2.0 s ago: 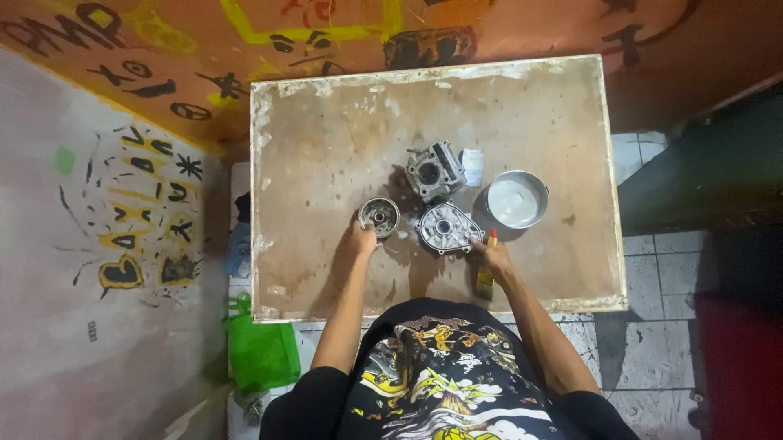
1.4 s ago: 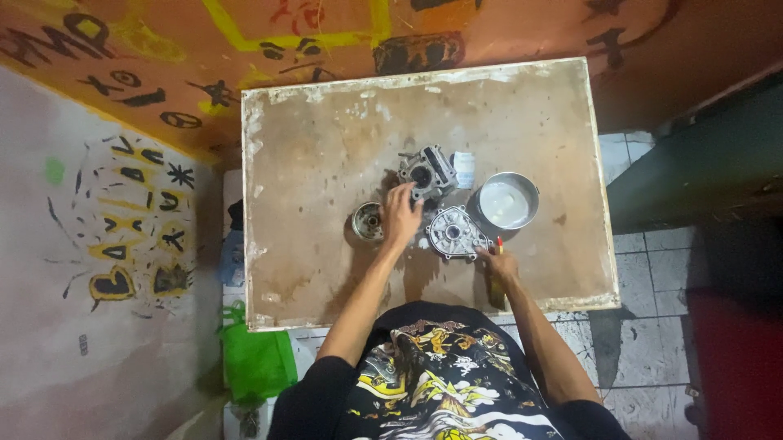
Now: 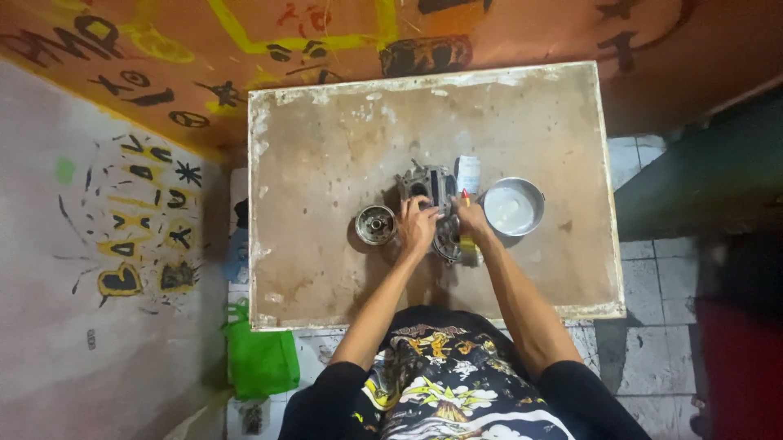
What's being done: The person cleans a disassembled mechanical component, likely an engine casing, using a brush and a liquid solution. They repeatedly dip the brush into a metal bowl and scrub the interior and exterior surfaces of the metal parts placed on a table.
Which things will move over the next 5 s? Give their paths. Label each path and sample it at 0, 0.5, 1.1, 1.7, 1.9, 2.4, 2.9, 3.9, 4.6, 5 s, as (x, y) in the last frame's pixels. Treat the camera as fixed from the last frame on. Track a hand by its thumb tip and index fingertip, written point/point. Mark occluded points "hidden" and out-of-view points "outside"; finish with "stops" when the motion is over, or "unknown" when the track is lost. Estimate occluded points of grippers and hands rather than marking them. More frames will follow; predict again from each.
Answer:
paintbrush with red-tipped handle: (466, 227) (460, 230) (463, 223) (500, 226) (522, 201) (523, 207) (533, 204) (446, 234) stops
finned metal engine cylinder block: (428, 192) (427, 201) (435, 215) (431, 221) stops
silver crankcase cover: (450, 242) (455, 250) (467, 249) stops
left hand: (439, 214)/(438, 209) (443, 224)/(429, 221) (425, 232)/(417, 233) (425, 237)/(411, 235) (424, 238)/(410, 236) (426, 241)/(409, 234) (425, 242)/(407, 235) (417, 228)/(414, 226) stops
right hand: (452, 198)/(456, 213) (446, 213)/(447, 223) (446, 225)/(458, 225) (496, 206)/(488, 215) (536, 192)/(524, 199) (520, 201)/(524, 203) (538, 199)/(537, 202) (442, 239)/(445, 234) (451, 239)/(453, 239) (446, 237)/(447, 237)

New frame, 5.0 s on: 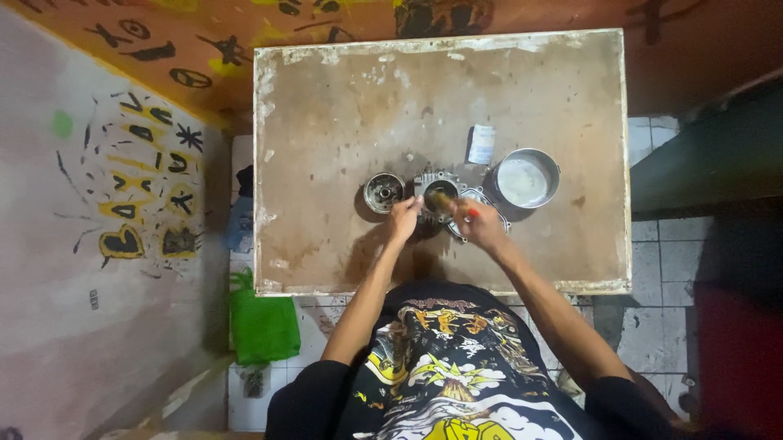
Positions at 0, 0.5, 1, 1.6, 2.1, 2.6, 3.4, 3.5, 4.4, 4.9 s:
paintbrush with red-tipped handle: (455, 204) (469, 196) (457, 195) (434, 209) (441, 214) (441, 208) (444, 202) (455, 203) (453, 211) (460, 203)
right hand: (452, 208)/(453, 208) (462, 195)/(465, 201) (461, 194)/(461, 194) (434, 218)/(436, 210) (440, 225)/(439, 216) (439, 214)/(442, 212) (448, 201)/(450, 204) (458, 199)/(453, 202) (452, 207)/(452, 210) (454, 202)/(459, 204)

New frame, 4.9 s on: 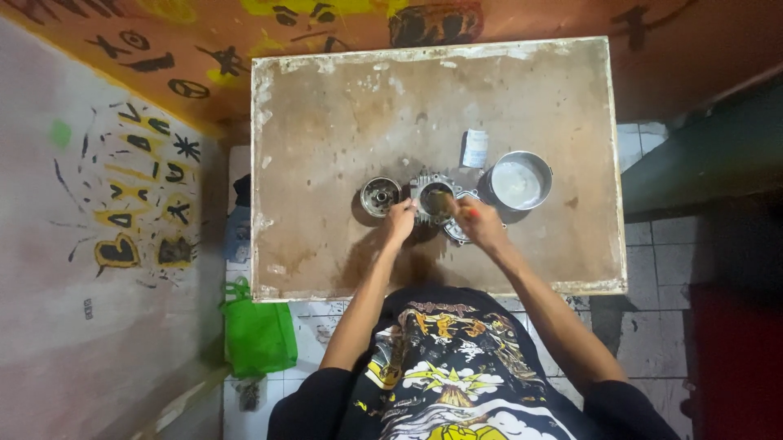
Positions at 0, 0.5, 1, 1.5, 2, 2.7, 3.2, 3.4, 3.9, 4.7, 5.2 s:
paintbrush with red-tipped handle: (456, 207) (453, 207) (454, 197) (456, 204) (436, 200) (433, 207) (436, 215) (458, 191) (459, 198) stops
right hand: (451, 206)/(456, 209) (452, 210)/(452, 205) (450, 198)/(450, 192) (453, 206)/(456, 209) (435, 207)/(435, 202) (437, 213)/(435, 213) (441, 224)/(441, 219) (452, 191)/(456, 188) (455, 197)/(460, 202) (456, 200)/(457, 200) (456, 197)/(458, 195)

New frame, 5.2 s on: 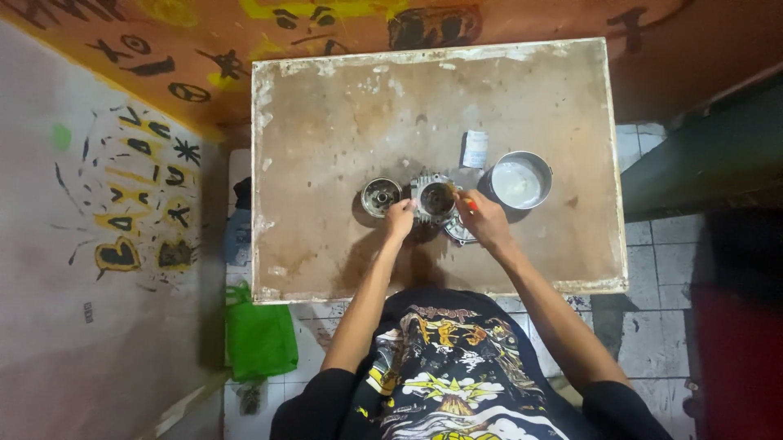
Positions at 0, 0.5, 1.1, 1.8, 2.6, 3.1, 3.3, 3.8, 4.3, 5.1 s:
paintbrush with red-tipped handle: (461, 198) (465, 201) (459, 201) (448, 209) (441, 223) (440, 221) (458, 200) (452, 204) (446, 214) (460, 197)
right hand: (456, 199)/(458, 197) (458, 204)/(462, 200) (454, 200)/(456, 198) (444, 217)/(447, 212) (442, 235)/(435, 220) (438, 230)/(436, 222) (456, 209)/(451, 191) (453, 212)/(448, 197) (449, 230)/(436, 209) (454, 200)/(453, 192)

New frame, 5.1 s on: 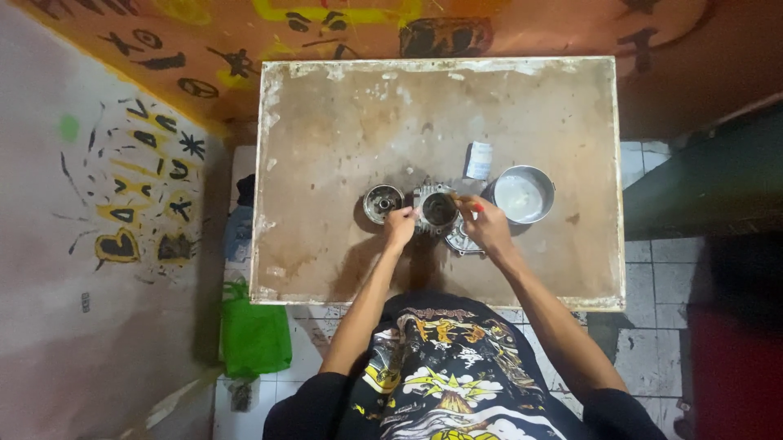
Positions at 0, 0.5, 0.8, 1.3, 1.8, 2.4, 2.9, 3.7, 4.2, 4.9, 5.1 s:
paintbrush with red-tipped handle: (465, 204) (462, 207) (433, 219) (435, 232) (444, 226) (455, 223) (446, 240) (440, 219) (434, 229) (453, 214) (437, 229)
right hand: (460, 207)/(458, 199) (458, 210)/(456, 202) (432, 227)/(428, 216) (437, 246)/(431, 237) (448, 233)/(442, 226) (461, 228)/(455, 222) (445, 251)/(444, 242) (443, 237)/(436, 217) (436, 244)/(426, 232) (453, 228)/(443, 211) (440, 245)/(430, 234)

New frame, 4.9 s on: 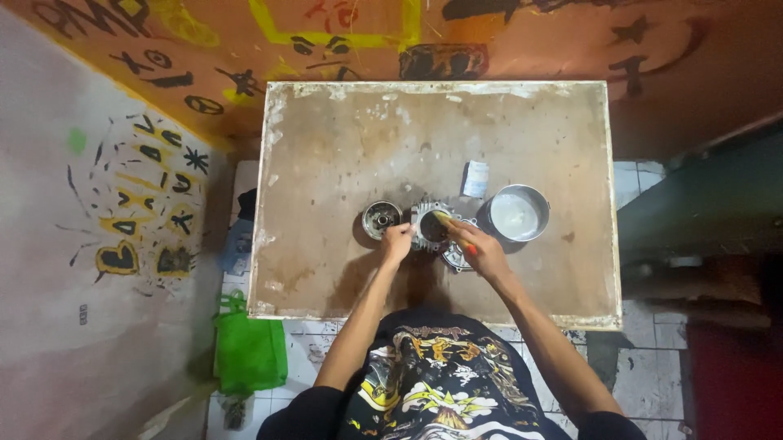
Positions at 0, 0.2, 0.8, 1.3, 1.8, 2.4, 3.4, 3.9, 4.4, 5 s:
paintbrush with red-tipped handle: (454, 231) (438, 246) (444, 247) (444, 246) (444, 247) (460, 233) (533, 211) (506, 204) (434, 248) (450, 247)
right hand: (453, 245)/(444, 228) (441, 262)/(430, 251) (448, 263)/(438, 245) (446, 258)/(443, 252) (444, 256)/(432, 241) (459, 243)/(455, 227) (531, 207)/(533, 211) (509, 200)/(507, 206) (441, 259)/(430, 246) (450, 257)/(441, 243)

